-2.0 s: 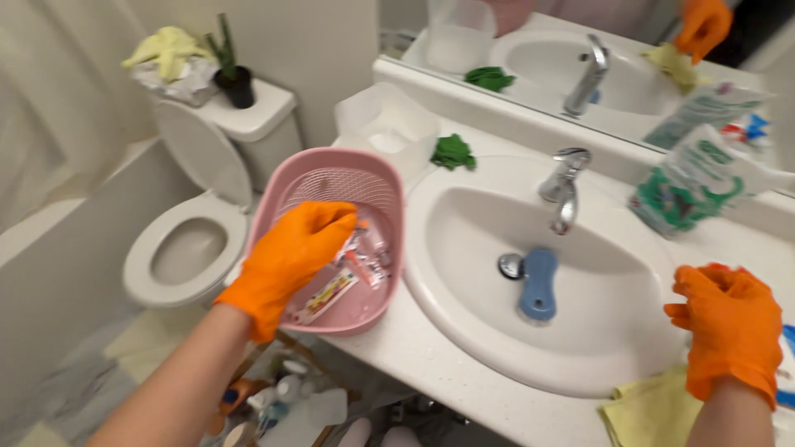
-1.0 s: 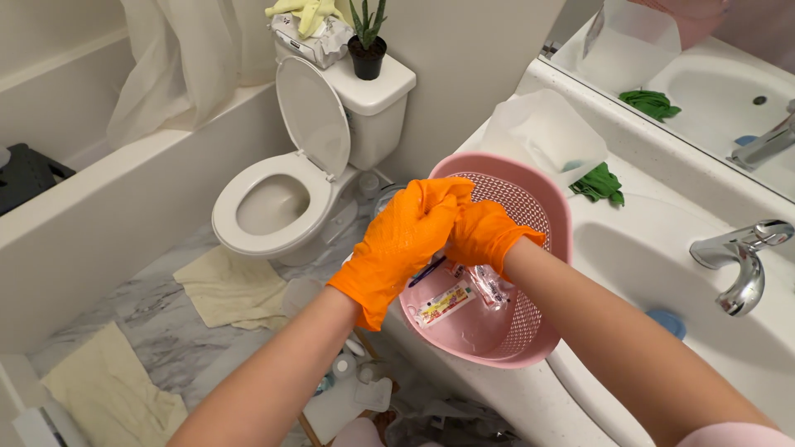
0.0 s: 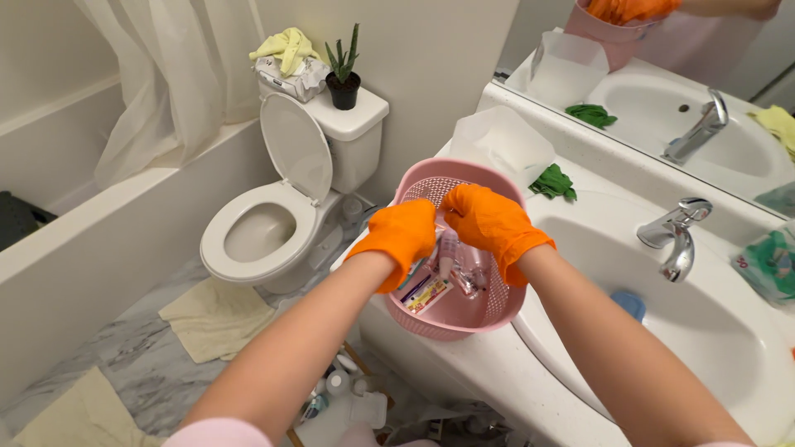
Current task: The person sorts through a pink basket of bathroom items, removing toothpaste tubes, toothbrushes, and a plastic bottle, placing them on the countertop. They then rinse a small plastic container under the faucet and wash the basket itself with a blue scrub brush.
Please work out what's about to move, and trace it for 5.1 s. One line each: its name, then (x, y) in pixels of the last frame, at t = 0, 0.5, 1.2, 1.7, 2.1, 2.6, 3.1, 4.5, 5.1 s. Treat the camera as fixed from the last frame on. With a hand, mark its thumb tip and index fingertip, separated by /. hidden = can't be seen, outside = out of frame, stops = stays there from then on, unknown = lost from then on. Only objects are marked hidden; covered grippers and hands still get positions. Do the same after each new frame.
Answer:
small red and blue toothpaste tube: hidden hidden (596, 379) (494, 445) outside outside outside hidden hidden
teal toothbrush: (410, 273) (423, 257) stops
gray plastic bag: hidden (470, 436) (470, 436) (470, 436) (470, 436) (445, 429) outside (448, 439) (448, 439)
left hand: (426, 228)/(427, 221) (436, 234)/(428, 226) (582, 374)/(583, 383) (451, 434)/(454, 423) (408, 429)/(411, 419) outside/(420, 432) outside outside/(409, 435) (402, 279)/(407, 274)
right hand: (449, 218)/(444, 207) (566, 220)/(552, 200) (616, 360)/(619, 374) (514, 444)/(510, 432) outside (457, 443)/(460, 442) outside/(460, 446) outside (547, 304)/(530, 294)

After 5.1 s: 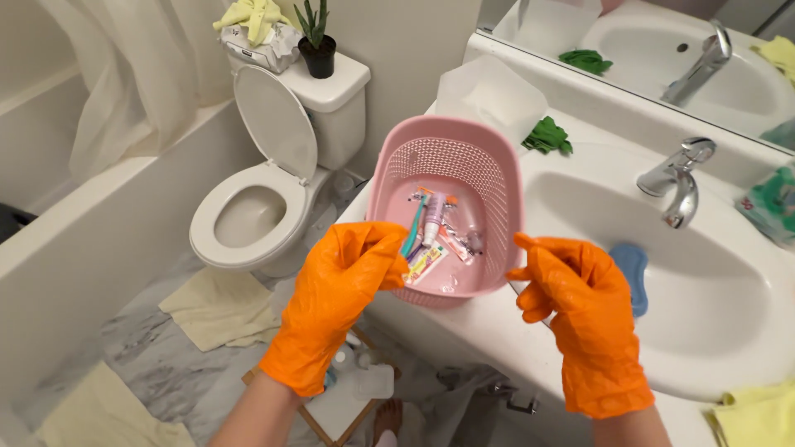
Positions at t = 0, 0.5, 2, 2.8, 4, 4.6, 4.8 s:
small white and yellow toothpaste tube: (425, 263) (425, 263) (403, 270) (514, 364) (470, 432) hidden hidden
gray plastic bag: (457, 404) (457, 404) (457, 404) (457, 404) (467, 423) (461, 410) (461, 410)
left hand: (390, 242)/(396, 239) (385, 245)/(399, 230) (380, 248)/(403, 225) (490, 338)/(512, 322) outside/(437, 444) (417, 427)/(431, 406) (375, 341)/(394, 318)
right hand: (543, 253)/(525, 247) (426, 232)/(407, 217) (401, 280)/(389, 261) (515, 338)/(519, 301) outside/(512, 440) (575, 432)/(552, 386) (558, 332)/(540, 289)

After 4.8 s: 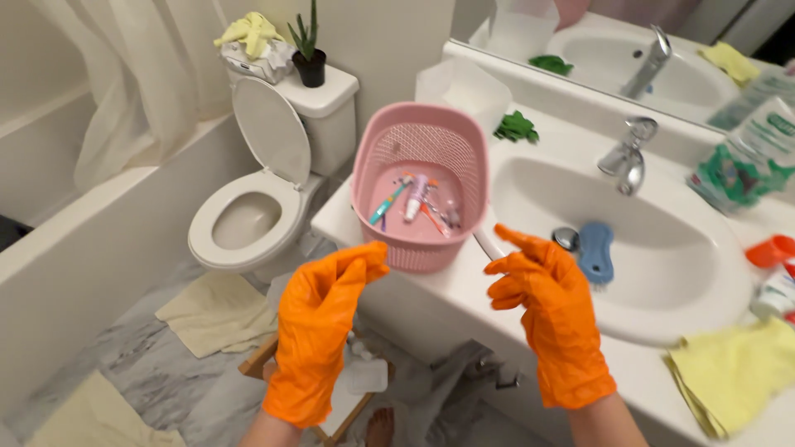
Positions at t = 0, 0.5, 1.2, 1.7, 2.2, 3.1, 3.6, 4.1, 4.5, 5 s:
pink plastic basket: (420, 184) (426, 183) (437, 185) (439, 193) (436, 188) (431, 188) (433, 184) (436, 187) (438, 186) (448, 181)
small lilac spray bottle: (415, 197) (415, 197) (415, 197) (417, 227) (497, 182) (638, 242) (651, 246) outside outside (517, 367)
left hand: (361, 268)/(377, 254) (370, 184)/(360, 160) (408, 134)/(422, 118) (408, 144)/(423, 124) (400, 140)/(418, 118) (380, 143)/(409, 119) (382, 138)/(407, 115) (392, 140)/(411, 117) (393, 142)/(411, 120) (401, 138)/(418, 115)
right hand: (520, 262)/(506, 233) (471, 222)/(474, 224) (488, 217)/(487, 213) (424, 226)/(417, 213) (499, 194)/(487, 184) (630, 247)/(624, 237) (665, 245)/(652, 241) (758, 282)/(762, 246) (724, 347)/(716, 309) (509, 378)/(508, 358)

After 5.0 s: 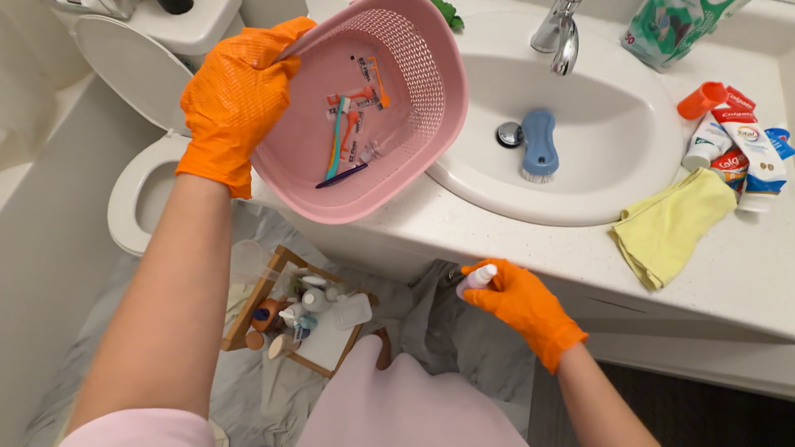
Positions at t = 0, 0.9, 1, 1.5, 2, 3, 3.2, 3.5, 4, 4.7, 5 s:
pink plastic basket: (360, 106) (368, 109) (370, 107) (358, 118) (361, 123) (366, 120) (364, 119) (366, 119) (372, 116) (356, 118) (371, 125)
teal toothbrush: (338, 139) (338, 139) (338, 139) (338, 139) (338, 139) (331, 146) (358, 88) (352, 142) (339, 179) (407, 99) (764, 125)
thin dark purple stick: (342, 176) (342, 176) (342, 176) (342, 176) (342, 176) (342, 176) (342, 176) (342, 176) (341, 185) (588, 151) (747, 129)
left hand: (289, 61)/(301, 25) (295, 60)/(308, 36) (299, 66)/(318, 29) (287, 67)/(309, 30) (292, 73)/(312, 34) (293, 72)/(310, 31) (290, 71)/(310, 31) (292, 72)/(311, 29) (292, 70)/(311, 31) (287, 71)/(296, 38) (301, 75)/(307, 45)
right hand: (471, 294)/(467, 274) (443, 295)/(438, 302) (449, 275)/(435, 282) (413, 124)/(404, 104) (357, 120)/(350, 96) (352, 127)/(337, 117) (375, 110)/(376, 102) (368, 152)/(367, 138) (363, 174)/(358, 166) (448, 113)/(447, 98) (738, 147)/(721, 154)

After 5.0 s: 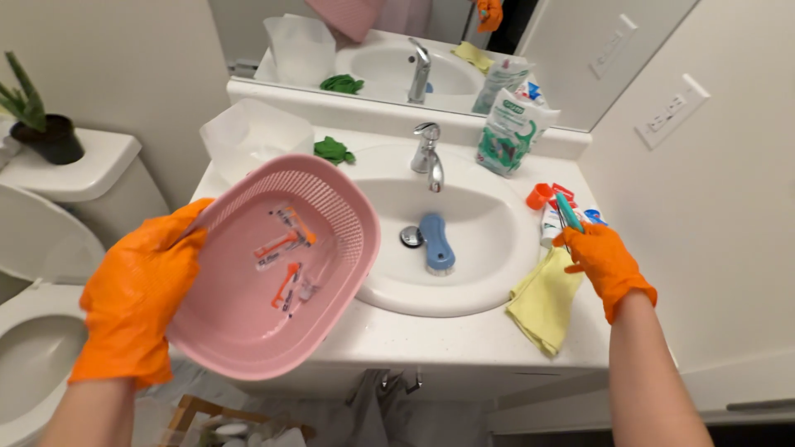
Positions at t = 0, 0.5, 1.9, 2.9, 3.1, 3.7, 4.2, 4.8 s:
pink plastic basket: (273, 266) (378, 269) (371, 350) outside outside outside outside outside
teal toothbrush: (569, 215) (596, 245) (434, 404) hidden hidden hidden hidden hidden
thin dark purple stick: (560, 219) hidden (589, 285) stops
small clear plastic bottle: (312, 281) (312, 281) (312, 281) (312, 281) (312, 281) outside outside (359, 380)
left hand: (197, 237)/(203, 208) (323, 224)/(323, 199) (288, 356)/(281, 319) outside outside outside outside outside
right hand: (560, 231)/(554, 236) (584, 265)/(583, 271) (455, 391)/(453, 398) (398, 419)/(401, 404) (400, 423)/(390, 417) outside outside (365, 440)/(324, 412)

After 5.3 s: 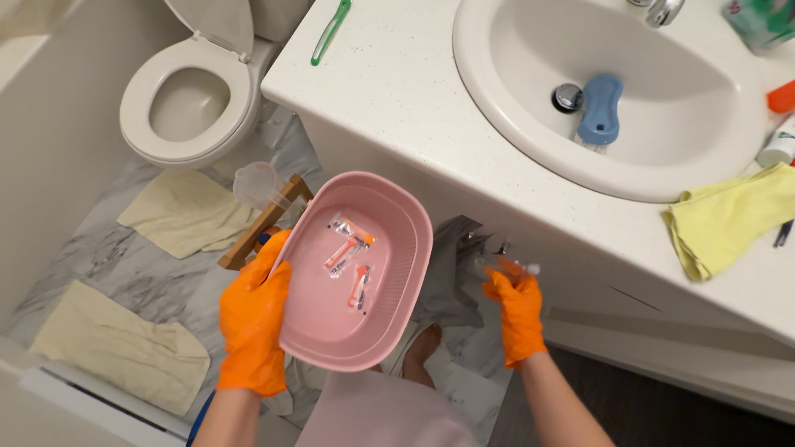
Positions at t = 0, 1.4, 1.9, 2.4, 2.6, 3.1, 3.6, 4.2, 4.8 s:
pink plastic basket: (352, 271) (364, 311) (371, 311) (374, 302) (373, 307) (368, 311) (369, 305) (365, 310) (373, 315)
wrapped light orange flosser: (352, 231) (352, 231) (363, 260) hidden hidden hidden hidden hidden (383, 282)
wrapped orange flosser: (342, 257) (342, 257) (342, 257) (347, 280) (348, 287) (349, 298) hidden hidden hidden
wrapped orange flosser: (360, 287) (360, 287) (360, 287) (360, 287) (360, 287) (360, 287) (360, 287) (360, 287) (365, 326)
left hand: (283, 267)/(282, 241) (296, 282)/(304, 249) (306, 284)/(315, 250) (308, 275)/(317, 243) (309, 275)/(319, 245) (310, 277)/(321, 247) (304, 270)/(316, 238) (303, 270)/(317, 238) (312, 272)/(329, 244)
right hand: (497, 275)/(504, 260) (357, 286)/(374, 249) (364, 277)/(377, 256) (371, 279)/(365, 255) (371, 286)/(363, 261) (371, 298)/(367, 282) (377, 330)/(379, 310) (375, 318)/(380, 299) (369, 302)/(399, 276)

